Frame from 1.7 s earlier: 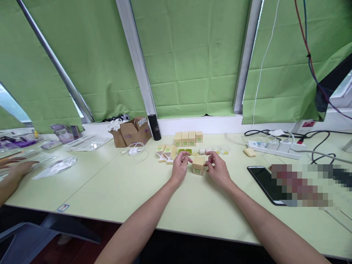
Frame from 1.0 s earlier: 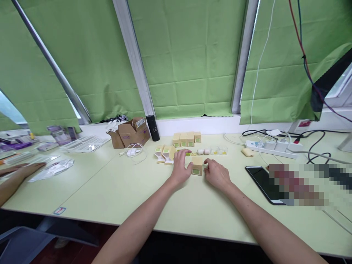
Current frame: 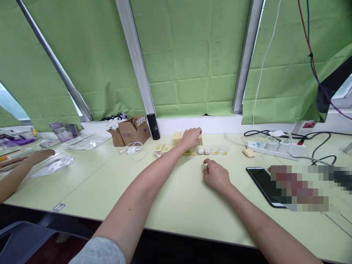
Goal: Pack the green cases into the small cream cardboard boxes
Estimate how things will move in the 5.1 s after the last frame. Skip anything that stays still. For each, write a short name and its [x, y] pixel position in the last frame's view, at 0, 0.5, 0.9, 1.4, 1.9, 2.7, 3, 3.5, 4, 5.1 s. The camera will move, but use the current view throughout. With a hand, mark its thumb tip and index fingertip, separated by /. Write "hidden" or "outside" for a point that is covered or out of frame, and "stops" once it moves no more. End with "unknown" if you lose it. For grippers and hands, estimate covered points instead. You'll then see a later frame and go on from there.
green case: [186, 153] [186, 153] [186, 153] [186, 153] [186, 153] [186, 153] [186, 153] [187, 154] [189, 162] [197, 163]
left hand: [197, 140]/[201, 134] [198, 143]/[202, 140] [203, 149]/[204, 144] [205, 149]/[204, 142] [205, 147]/[203, 140] [179, 155]/[181, 154] [183, 156]/[184, 154] [184, 158]/[186, 158] [189, 166]/[186, 159] [193, 168]/[196, 160]
right hand: [207, 170]/[205, 164] [206, 171]/[204, 164] [205, 171]/[204, 164] [205, 171]/[204, 164] [206, 171]/[204, 164] [205, 171]/[204, 166] [205, 171]/[203, 166] [205, 171]/[203, 166] [205, 171]/[203, 165] [197, 169]/[196, 160]

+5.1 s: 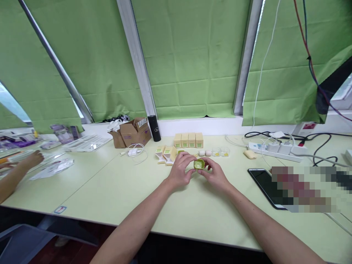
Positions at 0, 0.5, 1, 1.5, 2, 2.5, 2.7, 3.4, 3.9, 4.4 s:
green case: [199, 164] [199, 163] [198, 160] [198, 161] [199, 160] [200, 162] [199, 164] [191, 158] stops
left hand: [195, 169]/[198, 161] [195, 168]/[197, 160] [195, 165]/[195, 158] [195, 161]/[194, 159] [193, 161]/[195, 159] [194, 166]/[197, 157] [194, 168]/[201, 157] [191, 164]/[189, 153] stops
right hand: [198, 170]/[198, 161] [199, 169]/[199, 157] [202, 169]/[201, 156] [203, 168]/[200, 158] [201, 166]/[201, 157] [201, 167]/[202, 159] [200, 167]/[200, 159] [203, 169]/[199, 166] [200, 168]/[196, 163] [198, 162]/[195, 161]

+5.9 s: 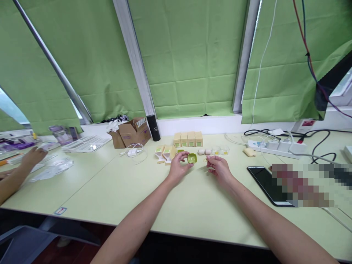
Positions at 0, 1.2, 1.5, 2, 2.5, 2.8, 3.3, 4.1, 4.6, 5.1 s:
green case: [192, 158] [194, 160] [196, 160] [196, 163] [197, 163] [197, 163] [197, 163] [196, 163] [197, 161] [199, 159]
small plug prong piece: [208, 161] [204, 157] [202, 158] [198, 162] [199, 163] hidden hidden hidden [197, 161] [195, 159]
left hand: [193, 164]/[189, 154] [195, 166]/[192, 155] [196, 167]/[194, 156] [197, 168]/[197, 158] [198, 169]/[197, 158] [198, 169]/[198, 159] [198, 170]/[198, 159] [196, 168]/[197, 158] [197, 167]/[197, 156] [195, 161]/[195, 160]
right hand: [205, 155]/[209, 162] [201, 159]/[203, 157] [203, 160]/[201, 159] [203, 163]/[198, 162] [203, 162]/[199, 163] [203, 163]/[199, 164] [203, 163]/[199, 165] [203, 164]/[196, 162] [201, 167]/[195, 156] [204, 165]/[199, 154]

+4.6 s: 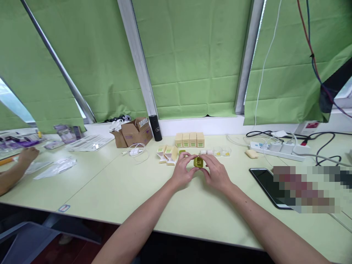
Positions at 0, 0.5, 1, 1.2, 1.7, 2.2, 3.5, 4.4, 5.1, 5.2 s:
left hand: [199, 168]/[199, 157] [197, 161]/[197, 161] [198, 162]/[197, 162] [198, 162]/[196, 163] [198, 163]/[195, 164] [199, 162]/[195, 163] [192, 158]/[191, 159] [198, 165]/[200, 156] stops

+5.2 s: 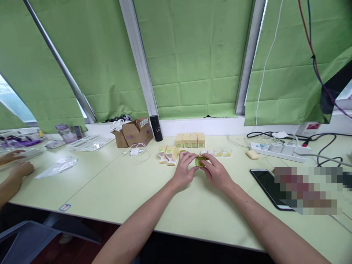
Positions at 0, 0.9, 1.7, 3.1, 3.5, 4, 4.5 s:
green case: [200, 161] [200, 161] [200, 160] [198, 160] [192, 156] stops
left hand: [199, 166]/[200, 156] [199, 166]/[200, 156] [198, 166]/[199, 155] [199, 166]/[199, 155] [196, 162]/[191, 151] stops
right hand: [204, 166]/[197, 162] [204, 165]/[197, 163] [203, 165]/[198, 162] [208, 156]/[206, 165] [213, 160]/[211, 159] [214, 154]/[210, 152] [209, 151]/[210, 150]

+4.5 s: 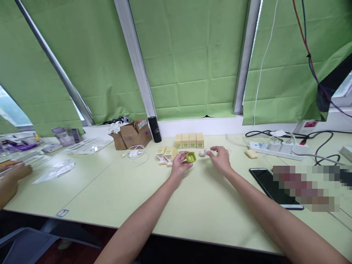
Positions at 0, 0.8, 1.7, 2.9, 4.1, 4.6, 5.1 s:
green case: [190, 157] [192, 158] [194, 160] [197, 164] [198, 159] stops
white charger insert: [209, 152] [206, 161] [203, 159] [202, 163] [202, 161] [200, 163] [199, 163]
left hand: [194, 164]/[189, 153] [194, 165]/[191, 153] [195, 167]/[194, 154] [200, 170]/[199, 158] [199, 166]/[199, 152] [199, 161]/[199, 153] [200, 161]/[198, 156]
right hand: [208, 151]/[209, 151] [204, 163]/[205, 157] [203, 160]/[202, 158] [201, 162]/[198, 158] [200, 161]/[202, 162] [200, 167]/[196, 159] [200, 166]/[195, 160]

